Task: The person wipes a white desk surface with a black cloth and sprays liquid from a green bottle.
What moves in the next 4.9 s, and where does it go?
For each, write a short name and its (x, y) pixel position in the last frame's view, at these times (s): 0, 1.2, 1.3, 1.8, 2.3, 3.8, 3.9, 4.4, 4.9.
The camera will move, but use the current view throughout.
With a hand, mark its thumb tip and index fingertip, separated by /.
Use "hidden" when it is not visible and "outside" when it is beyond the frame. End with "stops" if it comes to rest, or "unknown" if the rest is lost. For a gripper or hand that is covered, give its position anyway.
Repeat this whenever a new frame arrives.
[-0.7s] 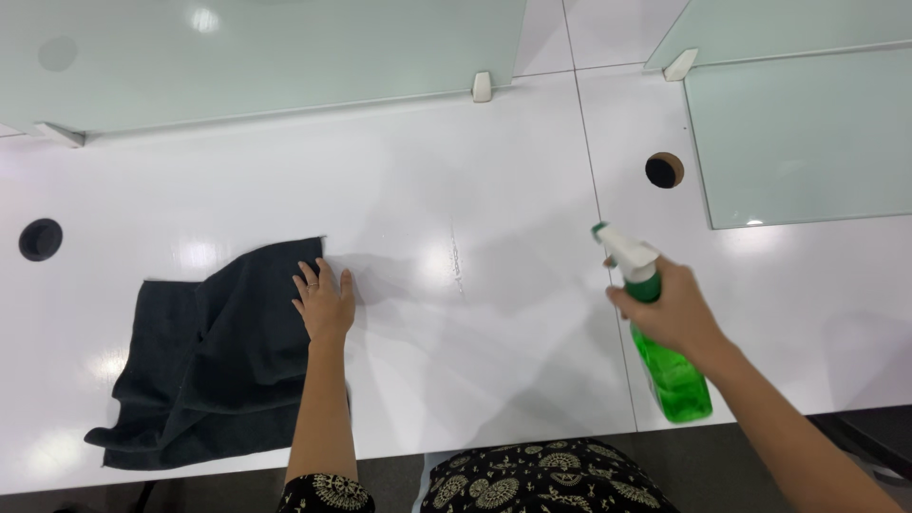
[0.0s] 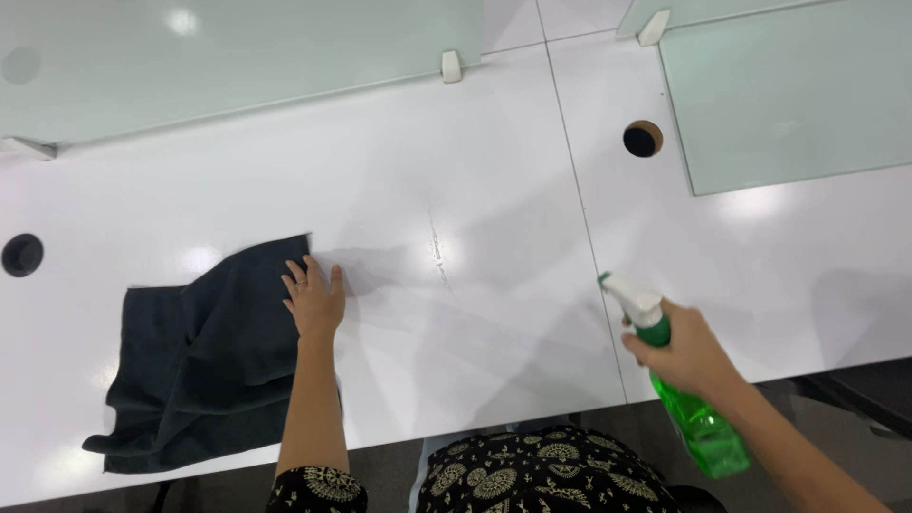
black cloth: (207, 359) (207, 359) (207, 359) (207, 359) (209, 321) (286, 298) (330, 273) (413, 254) (424, 207)
green spray bottle: (681, 388) (632, 424) (662, 416) (618, 323) (727, 266) (762, 218) stops
left hand: (338, 268)/(306, 257) (318, 280)/(300, 273) (317, 279)/(299, 273) (317, 271)/(302, 266) (328, 228)/(311, 225) (382, 232)/(375, 235) (436, 216)/(429, 215) (418, 213)/(392, 192) (429, 194)/(376, 176)
right hand: (624, 343)/(627, 325) (572, 421)/(563, 400) (599, 407)/(593, 382) (568, 309)/(561, 287) (709, 239)/(716, 209) (652, 253)/(673, 243) (631, 241)/(649, 228) (490, 246)/(511, 220) (482, 175)/(513, 150)

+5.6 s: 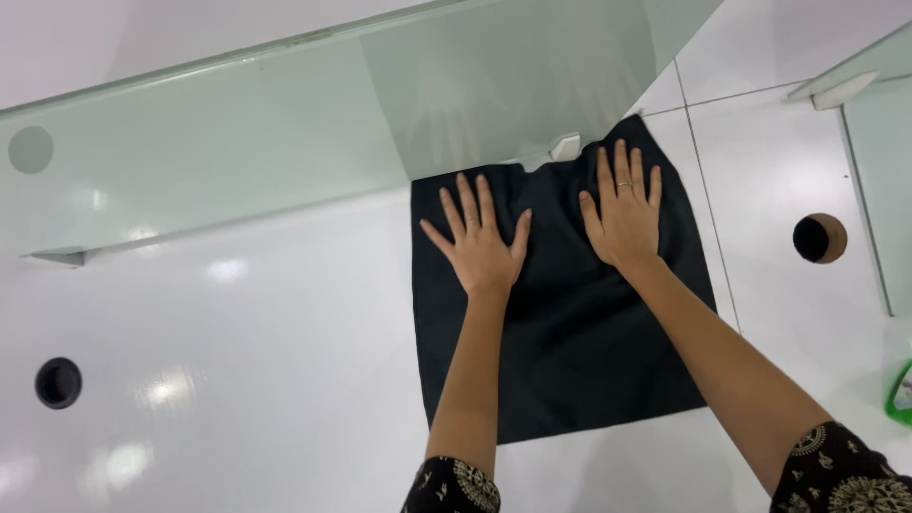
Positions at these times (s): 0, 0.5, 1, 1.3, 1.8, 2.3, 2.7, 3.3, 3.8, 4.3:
black cloth: (559, 292) (551, 263) (542, 297) (525, 343) (510, 285) (509, 270) (520, 278) (524, 271) (514, 255) (525, 331)
left hand: (526, 214)/(477, 177) (545, 187)/(521, 150) (514, 250)/(474, 211) (492, 302)/(450, 265) (474, 207)/(436, 176) (474, 182)/(438, 152) (490, 206)/(448, 177) (494, 197)/(449, 168) (483, 176)/(445, 150) (515, 288)/(478, 258)
right hand: (583, 195)/(605, 152) (568, 177)/(576, 140) (572, 248)/(609, 205) (551, 292)/(572, 252) (521, 202)/(533, 159) (497, 211)/(518, 158) (541, 219)/(577, 166) (528, 212)/(529, 164) (524, 168)/(542, 124) (568, 285)/(587, 238)

